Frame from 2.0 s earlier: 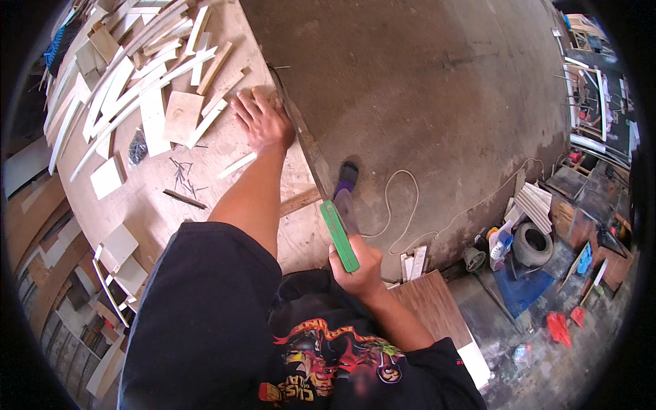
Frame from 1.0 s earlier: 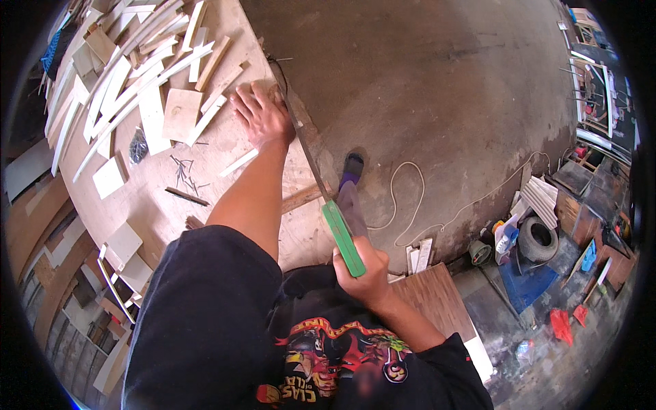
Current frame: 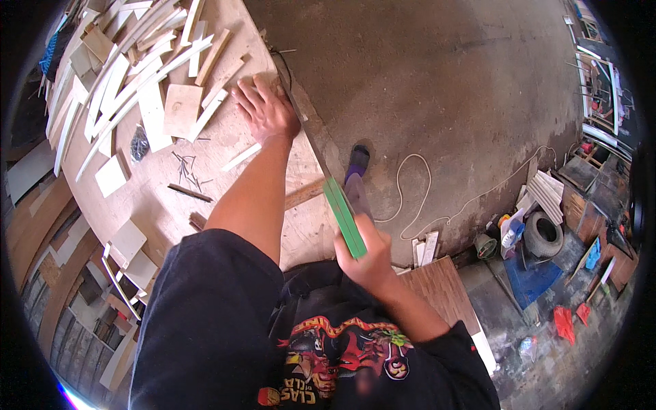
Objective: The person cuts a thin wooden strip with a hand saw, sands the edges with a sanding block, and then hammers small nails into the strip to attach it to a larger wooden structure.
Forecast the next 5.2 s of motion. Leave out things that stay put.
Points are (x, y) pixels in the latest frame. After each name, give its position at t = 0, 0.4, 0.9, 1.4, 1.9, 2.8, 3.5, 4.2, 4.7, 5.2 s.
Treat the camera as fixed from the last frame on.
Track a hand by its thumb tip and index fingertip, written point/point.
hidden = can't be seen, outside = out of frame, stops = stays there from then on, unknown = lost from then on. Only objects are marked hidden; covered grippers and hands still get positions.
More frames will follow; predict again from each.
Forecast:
hand saw with green handle: (325, 171) (328, 183) (321, 167) (317, 158) (311, 143) (340, 170) (346, 166) (312, 118) (254, 123) (280, 99)
left hand: (279, 90)/(253, 76) (276, 91)/(251, 77) (279, 91)/(253, 76) (280, 89)/(254, 75) (278, 92)/(252, 78) (278, 86)/(252, 72) (273, 92)/(247, 78) (262, 107)/(248, 90) (222, 94)/(241, 77) (277, 99)/(270, 89)
right hand: (339, 238)/(347, 233) (343, 238)/(349, 232) (339, 231)/(347, 226) (333, 224)/(342, 219) (329, 214)/(335, 206) (352, 212)/(358, 209) (347, 227)/(357, 224) (342, 191)/(343, 186) (299, 182)/(307, 176) (307, 158)/(319, 151)

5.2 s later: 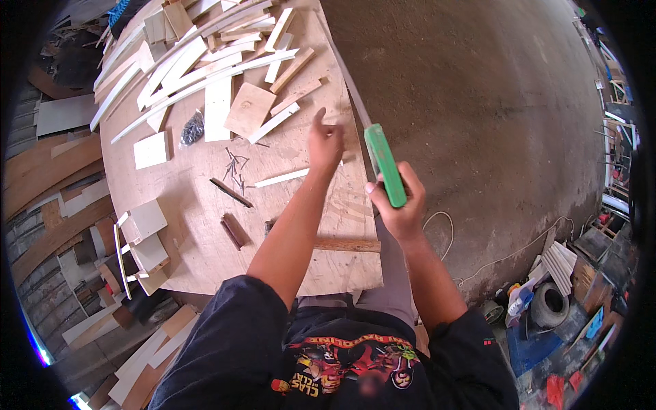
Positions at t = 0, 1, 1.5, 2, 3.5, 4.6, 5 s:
hand saw with green handle: (367, 123) (302, 97) stops
thin white wooden strip: (292, 176) (268, 199) (267, 246) (248, 288) (226, 310) (219, 259) (219, 259)
left hand: (344, 127)/(339, 117) (273, 183)/(283, 198) (277, 234)/(283, 230) (256, 271)/(267, 267) (223, 311)/(219, 303) (234, 203)/(228, 194) (224, 189)/(218, 180)
right hand: (369, 186)/(382, 182) (289, 176)/(293, 163) (276, 215)/(283, 223) (257, 259)/(257, 265) (253, 292)/(250, 285) (276, 173)/(281, 169) (260, 163)/(263, 159)

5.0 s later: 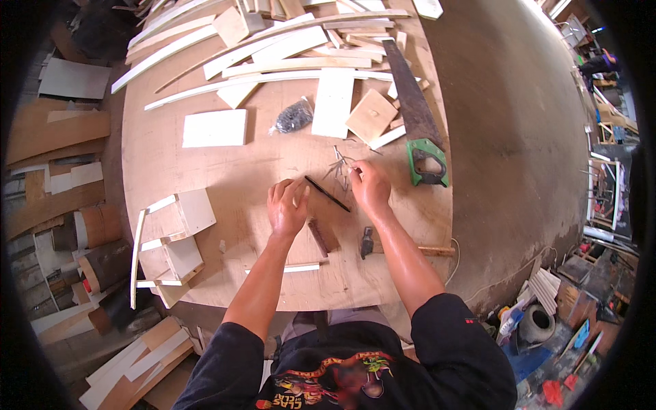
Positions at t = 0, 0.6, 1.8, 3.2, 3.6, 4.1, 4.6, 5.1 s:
tiny wooden offcut: hidden hidden (306, 264) (322, 265) (325, 266) (324, 261) stops
small metal nail: (354, 168) hidden (347, 272) (332, 262) stops
left hand: (307, 191)/(300, 180) (302, 201)/(298, 193) (307, 269)/(303, 263) (322, 270)/(320, 262) (322, 269)/(321, 263) (321, 263)/(319, 259) (322, 264)/(319, 258) (323, 263)/(324, 257)
right hand: (351, 170)/(354, 167) (370, 158)/(373, 155) (346, 272)/(347, 268) (332, 262)/(333, 260) (332, 264)/(334, 262) (332, 260)/(334, 258) stops

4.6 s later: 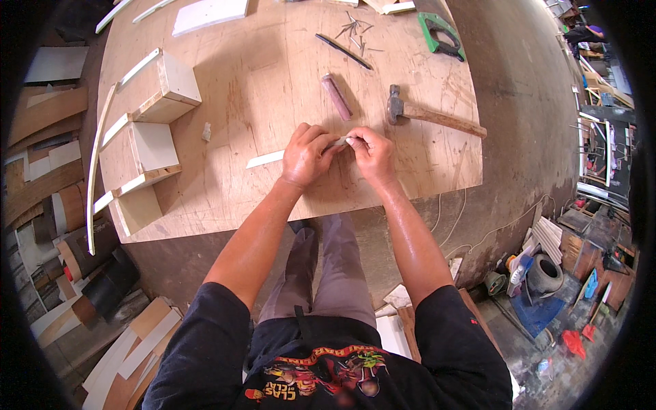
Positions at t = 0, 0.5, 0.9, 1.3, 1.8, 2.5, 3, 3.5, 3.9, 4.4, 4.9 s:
hammer with wooden handle: (435, 118) (435, 118) (435, 118) (435, 118) (435, 118) (412, 141) (376, 177) (406, 146) (405, 137) stops
small metal nail: (348, 139) (347, 140) (344, 140) (345, 139) (344, 142) (341, 139) (345, 142) (344, 137) (332, 138) (375, 119) (413, 105)
right hand: (350, 139)/(351, 135) (351, 138)/(351, 133) (349, 139)/(350, 135) (348, 139)/(349, 135) (350, 140)/(354, 135) (411, 145)/(416, 139) (370, 185)/(384, 157) (394, 147)/(401, 120) (335, 136)/(339, 130) (347, 116)/(351, 117) (412, 98)/(412, 105)

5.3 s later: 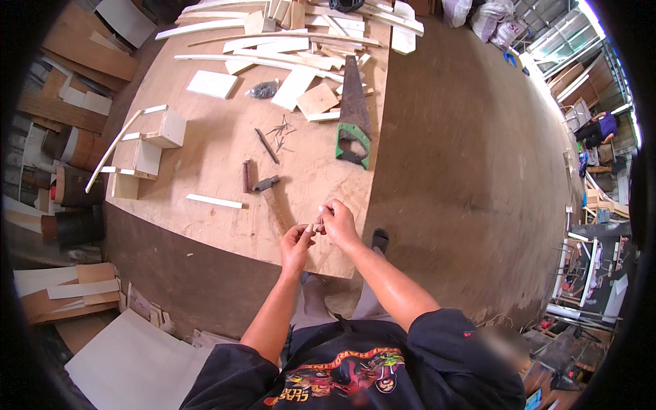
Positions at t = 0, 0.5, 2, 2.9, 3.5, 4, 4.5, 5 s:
black plastic bag of nails: (346, 4) (346, 4) (343, 4) (321, 67) (284, 134) (236, 122) (230, 120) (227, 124)
tiny wooden offcut: (310, 228) (364, 171) hidden hidden hidden hidden hidden hidden
small metal nail: (320, 211) (373, 170) hidden hidden hidden hidden hidden hidden
left hand: (309, 225)/(312, 227) (365, 168)/(367, 170) (335, 15)/(331, 23) (310, 90)/(308, 91) (272, 156)/(277, 156) (230, 141)/(236, 147) (238, 137)/(227, 131) (239, 151)/(222, 133)
right hand: (320, 206)/(321, 211) (375, 166)/(378, 171) (350, 12)/(351, 14) (325, 66)/(325, 68) (292, 127)/(291, 128) (252, 114)/(251, 115) (229, 117)/(230, 115) (243, 128)/(239, 128)

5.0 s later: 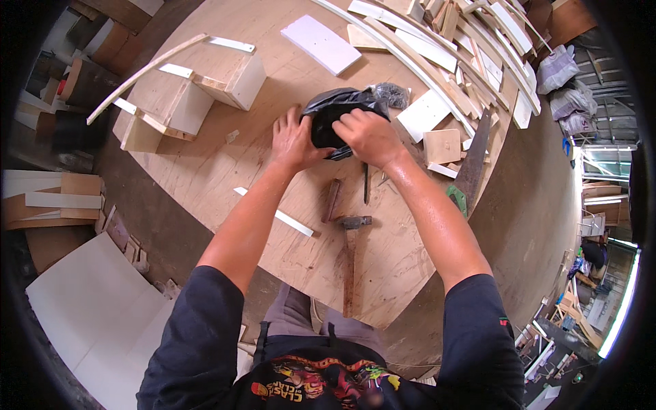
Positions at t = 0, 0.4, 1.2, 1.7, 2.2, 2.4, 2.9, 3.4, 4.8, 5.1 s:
tiny wooden offcut: hidden hidden hidden hidden hidden hidden hidden hidden (326, 145) (314, 195)
small metal nail: hidden hidden hidden hidden hidden (341, 121) hidden hidden (330, 140) (321, 195)
left hand: (327, 150)/(313, 115) (310, 135)/(312, 113) (321, 132)/(316, 125) (318, 137)/(316, 126) (319, 136)/(319, 124) (320, 137)/(321, 125) (324, 136)/(319, 123) (324, 138)/(319, 123) (322, 145)/(322, 135) (312, 193)/(310, 189)
right hand: (352, 131)/(347, 127) (356, 108)/(350, 99) (351, 140)/(355, 136) (346, 127)/(349, 122) (350, 120)/(352, 118) (345, 121)/(342, 116) (346, 136)/(343, 130) (353, 132)/(347, 127) (335, 140)/(337, 141) (320, 201)/(328, 197)

